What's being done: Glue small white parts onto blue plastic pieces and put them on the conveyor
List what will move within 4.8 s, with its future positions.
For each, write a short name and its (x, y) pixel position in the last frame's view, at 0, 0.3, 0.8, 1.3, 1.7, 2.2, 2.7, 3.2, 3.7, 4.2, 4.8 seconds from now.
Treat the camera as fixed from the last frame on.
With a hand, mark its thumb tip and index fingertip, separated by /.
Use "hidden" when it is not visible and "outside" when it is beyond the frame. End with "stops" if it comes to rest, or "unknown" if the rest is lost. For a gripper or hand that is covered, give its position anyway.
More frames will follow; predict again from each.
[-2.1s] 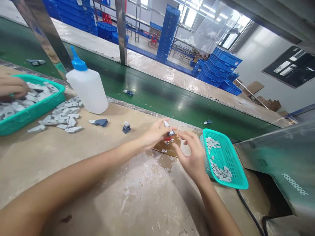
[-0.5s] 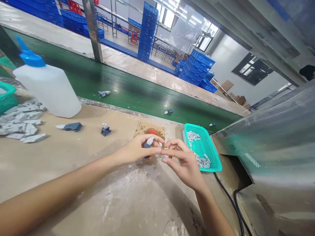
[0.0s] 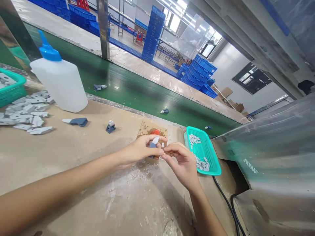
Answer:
blue plastic piece with white tip: (154, 144) (153, 148) (138, 132) (139, 132) (145, 137) (146, 141) (152, 134) (147, 114) (142, 95) stops
blue plastic piece with white tip: (164, 111) (164, 111) (164, 111) (164, 111) (164, 111) (164, 111) (164, 111) (164, 111) (161, 129) (157, 149) (146, 146)
small white part: (161, 156) (160, 154) (160, 151) (161, 151) (166, 149) (160, 147) hidden hidden hidden hidden hidden
small white part: hidden hidden hidden hidden hidden hidden hidden hidden hidden (173, 154) (160, 151)
left hand: (166, 152)/(168, 145) (165, 150)/(163, 148) (148, 123)/(150, 125) (150, 131)/(152, 126) (155, 141)/(159, 135) (157, 148)/(159, 140) (157, 134)/(159, 129) (139, 104)/(140, 96) (116, 91)/(115, 86) (166, 157)/(165, 153) (163, 148)/(155, 150)
right hand: (162, 155)/(160, 151) (163, 153)/(160, 154) (164, 153)/(159, 155) (164, 153)/(160, 157) (169, 149)/(165, 151) (163, 149)/(159, 147) (165, 148)/(166, 135) (195, 151)/(193, 149) (195, 155)/(192, 153) (175, 155)/(174, 154) (164, 154)/(159, 155)

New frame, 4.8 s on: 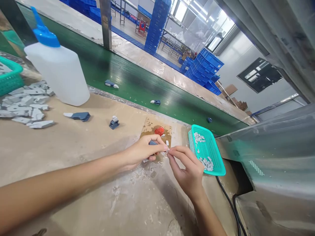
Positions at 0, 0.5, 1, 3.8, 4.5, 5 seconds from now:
blue plastic piece with white tip: (153, 145) (151, 141) (157, 144) (97, 80) stops
blue plastic piece with white tip: (156, 102) (156, 102) (156, 102) (123, 73) (172, 150) (159, 136)
small white part: hidden hidden hidden (207, 148) (174, 156) (173, 150)
left hand: (170, 148)/(162, 150) (154, 148)/(161, 134) (163, 145)/(163, 136) (133, 72)/(133, 74) (175, 157)/(172, 156) (164, 141)/(163, 136)
right hand: (171, 154)/(166, 156) (175, 156)/(172, 158) (174, 155)/(171, 156) (206, 149)/(204, 148) (178, 160)/(175, 160) (177, 152)/(173, 154)

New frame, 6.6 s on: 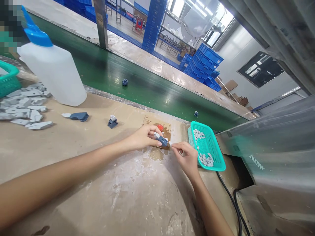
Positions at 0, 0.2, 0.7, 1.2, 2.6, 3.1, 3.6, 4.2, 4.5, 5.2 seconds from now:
blue plastic piece with white tip: (161, 139) (162, 140) (163, 127) (151, 94) (129, 75) (129, 75) (129, 75) (129, 75) (129, 75) hidden
blue plastic piece: (125, 82) (125, 82) (125, 82) (125, 82) (126, 61) (189, 92) (167, 83) (136, 71) stops
blue plastic piece with white tip: (196, 113) (196, 113) (196, 113) (196, 113) (196, 113) (196, 113) (196, 113) (173, 130) (159, 142) (159, 152)
small white part: hidden hidden hidden hidden hidden hidden hidden hidden (186, 147) (173, 155)
left hand: (163, 145)/(162, 137) (163, 146)/(163, 139) (168, 130)/(167, 127) (154, 95)/(152, 93) (124, 66)/(126, 63) (172, 102)/(172, 97) unknown
right hand: (174, 146)/(171, 148) (172, 146)/(169, 146) (168, 142)/(163, 136) (213, 147)/(210, 145) unknown

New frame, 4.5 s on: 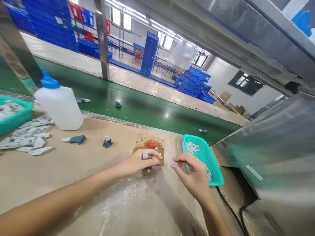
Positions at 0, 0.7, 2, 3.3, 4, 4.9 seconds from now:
blue plastic piece with white tip: (146, 159) (144, 169) (147, 155) (151, 155) (128, 114) (128, 114)
blue plastic piece with white tip: (203, 131) (203, 131) (203, 131) (203, 131) (203, 131) (154, 158)
small white part: (174, 163) (159, 171) (163, 165) (158, 157) hidden hidden
left hand: (162, 162)/(162, 162) (161, 171)/(162, 169) (154, 160)/(154, 155) (157, 159)/(158, 154) (148, 121)/(151, 115) (166, 166)/(162, 160)
right hand: (175, 164)/(173, 163) (158, 171)/(156, 172) (167, 167)/(163, 169) (156, 170)/(152, 161) (197, 170)/(190, 167) (163, 169)/(162, 172)

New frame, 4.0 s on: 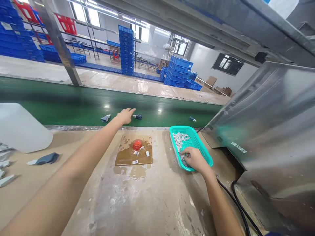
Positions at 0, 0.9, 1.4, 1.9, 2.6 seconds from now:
blue plastic piece with white tip: (137, 117) (119, 160) (105, 166) (108, 163) (111, 163)
small white part: hidden (140, 168) (138, 169) (152, 163) (149, 162)
left hand: (130, 121)/(133, 114) (145, 164)/(141, 158) (142, 165)/(139, 161) (132, 162)/(141, 152) (137, 161)/(140, 155)
right hand: (187, 158)/(180, 157) (143, 168)/(141, 171) (145, 171)/(135, 175) (155, 163)/(153, 166) (153, 162)/(149, 165)

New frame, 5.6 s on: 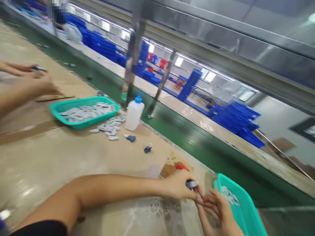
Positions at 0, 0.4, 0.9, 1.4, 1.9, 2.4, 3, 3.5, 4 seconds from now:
blue plastic piece with white tip: (191, 185) (190, 184) (188, 169) (192, 173) (187, 171) (188, 170) (197, 183) (185, 143) (169, 133)
small white part: hidden (197, 197) (191, 196) (193, 195) (191, 196) (193, 197) (200, 192) hidden hidden
left hand: (208, 210)/(202, 200) (199, 206)/(198, 196) (190, 169)/(193, 166) (194, 174)/(195, 169) (197, 171)/(195, 169) (190, 169)/(192, 172) (203, 187)/(196, 183) (180, 151)/(183, 149) (155, 148)/(159, 143)
right hand: (201, 206)/(209, 192) (204, 202)/(197, 202) (194, 202)/(189, 201) (197, 201)/(191, 200) (195, 202)/(189, 202) (198, 201)/(193, 201) (201, 194)/(197, 188) (226, 211)/(222, 201) (233, 232)/(225, 221)

